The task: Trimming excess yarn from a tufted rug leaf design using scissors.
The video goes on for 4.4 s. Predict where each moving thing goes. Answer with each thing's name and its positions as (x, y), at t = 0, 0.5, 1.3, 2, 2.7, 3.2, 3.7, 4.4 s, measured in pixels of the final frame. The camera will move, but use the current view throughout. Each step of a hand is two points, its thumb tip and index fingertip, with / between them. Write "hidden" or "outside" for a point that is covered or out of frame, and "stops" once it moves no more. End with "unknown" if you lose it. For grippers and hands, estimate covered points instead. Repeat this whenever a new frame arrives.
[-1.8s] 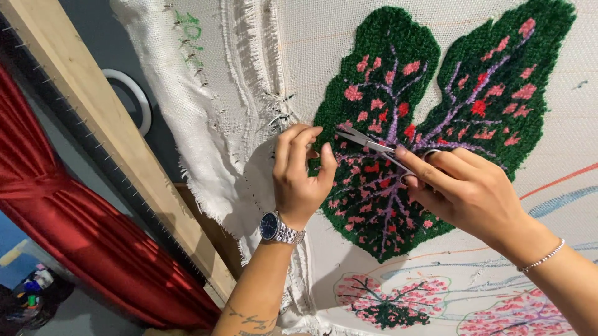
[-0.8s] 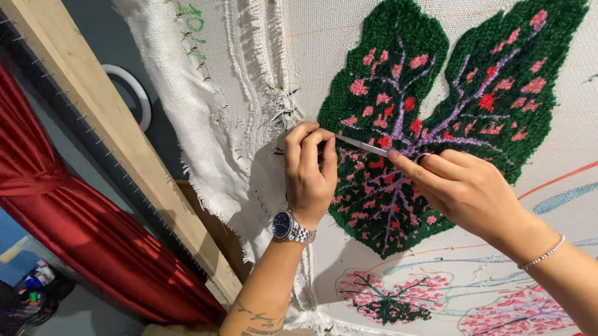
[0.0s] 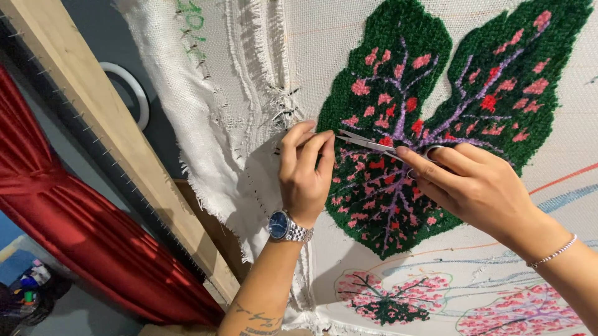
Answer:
silver scissors: (387, 149) (379, 149) (384, 154) (366, 151) (381, 157) (378, 154) (382, 155) (385, 164)
left hand: (331, 139)/(327, 131) (326, 137)/(323, 131) (320, 145)/(315, 131) (315, 143)/(310, 135) (323, 147)/(321, 135) (323, 143)/(319, 138) (324, 152)/(316, 148) (328, 152)/(327, 146)
right hand: (420, 181)/(399, 147) (414, 183)/(386, 146) (411, 185)/(393, 155) (401, 180)/(374, 149) (414, 184)/(392, 152) (415, 184)/(385, 151) (413, 185)/(392, 153) (420, 194)/(398, 164)

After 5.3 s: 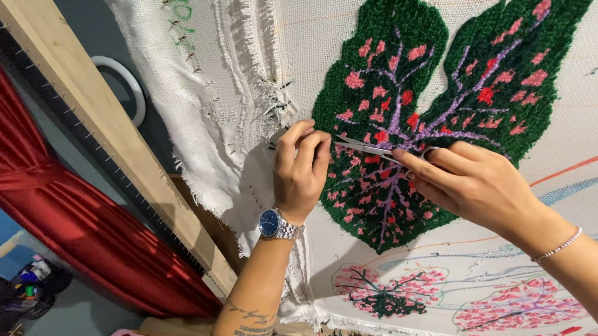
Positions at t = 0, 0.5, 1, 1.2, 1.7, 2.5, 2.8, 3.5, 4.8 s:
silver scissors: (383, 152) (378, 150) (377, 151) (372, 149) (377, 150) (368, 147) (358, 139) (431, 152) (432, 268)
left hand: (325, 140)/(324, 134) (320, 141)/(317, 137) (319, 142)/(317, 135) (318, 142)/(317, 135) (315, 152)/(308, 140) (307, 146)/(299, 137) (305, 145)/(296, 132) (350, 176)/(335, 173) (485, 202)/(499, 157)
right hand: (418, 182)/(394, 150) (415, 180)/(387, 149) (412, 180)/(385, 147) (410, 182)/(375, 144) (415, 178)/(381, 143) (407, 174)/(369, 137) (397, 168)/(366, 132) (451, 186)/(457, 150) (419, 291)/(415, 270)

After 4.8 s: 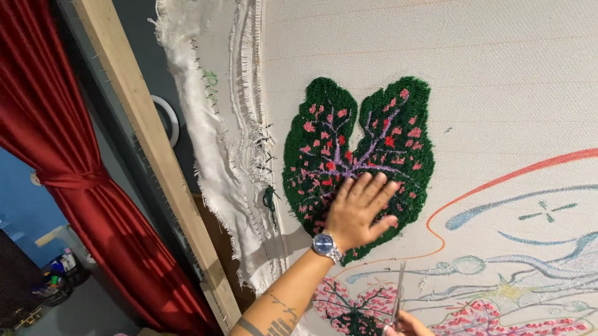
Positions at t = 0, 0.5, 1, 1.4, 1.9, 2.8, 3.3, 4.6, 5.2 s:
silver scissors: (397, 303) (403, 278) (412, 242) (421, 202) (407, 186) (404, 186) (406, 182) (421, 174) (451, 181)
left hand: (392, 215)/(389, 180) (385, 178)/(369, 140) (397, 173)/(376, 130) (394, 203)/(390, 172) (407, 213)/(404, 176) (408, 215)/(404, 176) (409, 211)/(406, 172) (420, 213)/(417, 174) (408, 198)/(389, 160)

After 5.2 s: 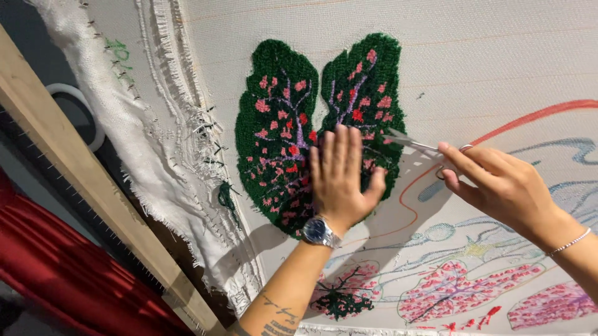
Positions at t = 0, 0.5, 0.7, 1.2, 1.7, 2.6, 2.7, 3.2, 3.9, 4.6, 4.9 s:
silver scissors: (426, 148) (408, 197) (389, 210) (445, 274) outside outside outside outside outside hidden hidden
left hand: (383, 171)/(360, 132) (377, 211)/(373, 211) (380, 215)/(378, 209) (420, 285)/(428, 280) outside outside outside outside outside outside outside
right hand: (445, 174)/(442, 145) (407, 231)/(414, 210) (389, 241)/(397, 223) (426, 287)/(426, 284) outside outside outside outside outside outside outside

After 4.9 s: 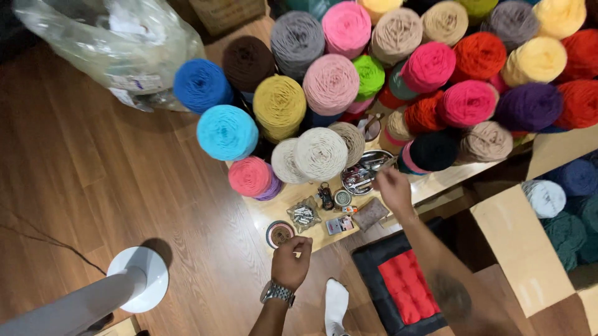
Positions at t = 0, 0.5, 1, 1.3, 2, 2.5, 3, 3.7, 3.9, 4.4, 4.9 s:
black-handled duckbill scissors: (381, 170) (337, 194) outside outside outside hidden hidden hidden hidden hidden hidden
left hand: (310, 241)/(309, 241) (289, 234)/(263, 216) outside outside outside unknown
right hand: (375, 173)/(375, 173) (364, 221)/(363, 213) (208, 322)/(201, 314) outside outside unknown

